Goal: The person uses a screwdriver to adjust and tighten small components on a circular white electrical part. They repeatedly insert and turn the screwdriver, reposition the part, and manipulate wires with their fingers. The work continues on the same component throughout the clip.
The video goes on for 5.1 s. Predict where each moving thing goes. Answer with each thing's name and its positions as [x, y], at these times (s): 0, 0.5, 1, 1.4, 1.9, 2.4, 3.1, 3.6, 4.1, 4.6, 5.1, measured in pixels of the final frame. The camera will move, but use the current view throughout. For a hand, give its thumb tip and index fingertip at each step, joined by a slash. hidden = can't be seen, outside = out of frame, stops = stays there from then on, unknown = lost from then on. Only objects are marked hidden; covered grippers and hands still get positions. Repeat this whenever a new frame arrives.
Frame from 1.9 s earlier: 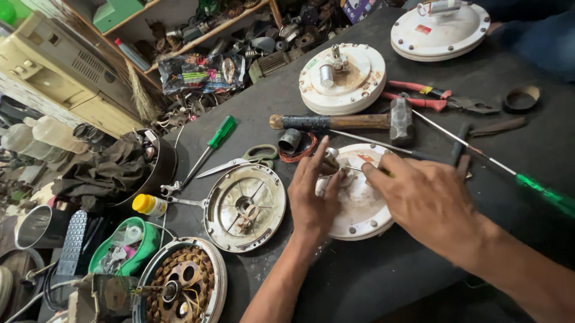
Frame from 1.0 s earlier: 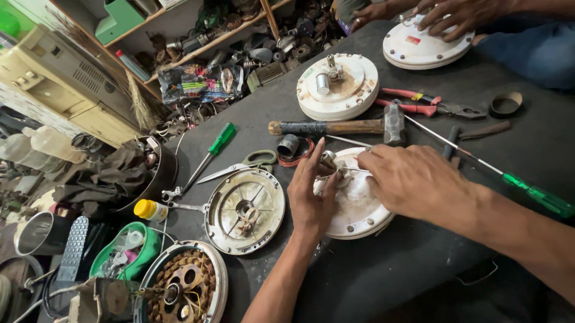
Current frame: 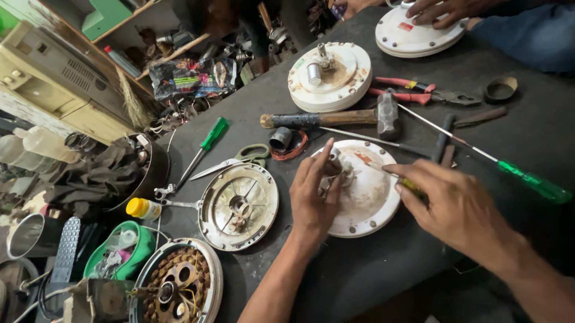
small yellow-handled screwdriver: [402, 181] [393, 186] [386, 182] [383, 181] [383, 167] [375, 163] [366, 161] [358, 163] [359, 163] [358, 163] [352, 165]
left hand: [340, 179]/[329, 139] [338, 177]/[325, 139] [339, 176]/[326, 138] [341, 177]/[327, 138] [331, 171]/[314, 131] [330, 170]/[312, 129] [329, 169]/[308, 126] stops
right hand: [395, 190]/[391, 169] [387, 194]/[380, 178] [387, 194]/[379, 178] [385, 193]/[376, 179] [382, 179]/[363, 164] [368, 166]/[357, 160] [368, 165]/[353, 154] [364, 169]/[345, 153] [357, 165]/[351, 155] [359, 169]/[349, 151] [358, 168]/[344, 156]

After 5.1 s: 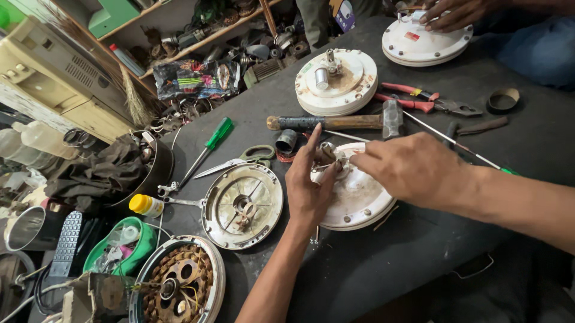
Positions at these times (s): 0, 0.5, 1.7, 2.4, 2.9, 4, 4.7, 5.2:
small yellow-handled screwdriver: [363, 161] [362, 165] [399, 186] stops
round white fan motor with wires: [353, 186] [353, 187] [353, 193] [348, 195] stops
left hand: [337, 166]/[318, 123] [338, 167]/[316, 125] [332, 181]/[328, 143] [332, 185]/[331, 147] [332, 186]/[326, 143] [336, 193]/[332, 148] [342, 200]/[338, 153] [349, 201]/[347, 154]
right hand: [368, 166]/[354, 154] [362, 168]/[358, 156] [353, 208]/[357, 187] [352, 186]/[350, 174] [353, 192]/[348, 181] [350, 207]/[350, 191] [364, 198]/[364, 185] [370, 195]/[368, 179]

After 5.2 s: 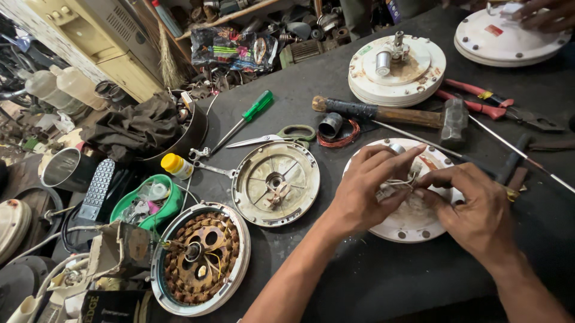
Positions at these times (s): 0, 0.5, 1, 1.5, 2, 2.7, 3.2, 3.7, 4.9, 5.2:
left hand: [405, 196]/[419, 145] [400, 192]/[421, 146] [398, 186]/[409, 139] [408, 189]/[414, 143] stops
right hand: [423, 194]/[424, 177] [421, 185]/[423, 170] [420, 175]/[418, 161] [432, 174]/[428, 162] [429, 174]/[429, 160] [427, 174]/[427, 160] [428, 173]/[427, 160] [427, 172]/[426, 159] [420, 176]/[427, 155] [424, 179]/[429, 154]

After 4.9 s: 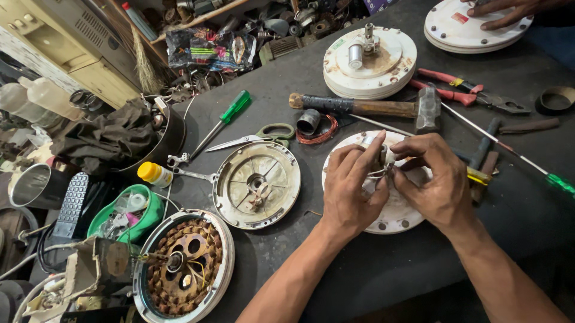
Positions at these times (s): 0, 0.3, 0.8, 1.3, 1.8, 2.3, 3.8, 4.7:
small yellow-handled screwdriver: [474, 174] [474, 174] [474, 174] [474, 174] [474, 174] [458, 166] [453, 174] [452, 179]
round white fan motor with wires: [380, 182] [381, 182] [380, 181] [381, 182] [381, 182] [388, 181] [396, 177] [390, 180]
left hand: [381, 180]/[381, 133] [382, 179]/[380, 133] [382, 177]/[376, 131] [384, 176]/[378, 130] [384, 179]/[383, 133] [383, 174]/[382, 132] [375, 172]/[362, 116] [371, 176]/[361, 116]
right hand: [393, 168]/[397, 147] [396, 171]/[399, 146] [393, 170]/[397, 148] [394, 170]/[396, 147] [394, 169]/[396, 151] [455, 175]/[463, 155] [438, 194]/[440, 180] [431, 190]/[437, 171]

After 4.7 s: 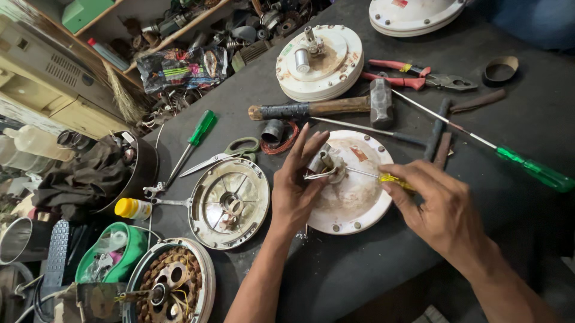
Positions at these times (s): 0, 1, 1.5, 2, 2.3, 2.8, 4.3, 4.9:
small yellow-handled screwdriver: [386, 179] [389, 204] [344, 209] [342, 203] [343, 204] [343, 203] [347, 203] [357, 200]
left hand: [329, 180]/[306, 125] [331, 180]/[306, 126] [327, 179]/[306, 125] [328, 183]/[306, 125] [331, 185]/[303, 125] [329, 186]/[306, 126] [319, 171]/[304, 125] [328, 181]/[303, 125]
right hand: [383, 187]/[384, 168] [363, 191]/[368, 180] [327, 188]/[332, 179] [328, 180]/[334, 172] [330, 181]/[335, 175] [332, 182]/[334, 175] [341, 176]/[338, 168] [345, 178]/[350, 175]

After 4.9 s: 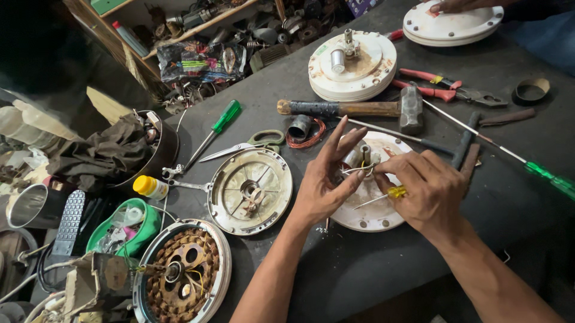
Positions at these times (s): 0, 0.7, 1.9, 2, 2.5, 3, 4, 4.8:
small yellow-handled screwdriver: [391, 194] [385, 194] [419, 181] [418, 180] [416, 181] [411, 179] [403, 168] [401, 164]
left hand: [364, 173]/[344, 117] [371, 180]/[344, 117] [363, 169]/[365, 132] [362, 169]/[365, 131] [358, 173]/[361, 129] [360, 173]/[363, 128] [353, 162]/[355, 125] [355, 160]/[355, 124]
right hand: [377, 173]/[384, 170] [373, 180]/[377, 169] [409, 184]/[424, 159] [407, 184]/[424, 160] [408, 186]/[412, 170] [404, 186]/[407, 169] [397, 176]/[391, 159] [394, 174]/[392, 156]

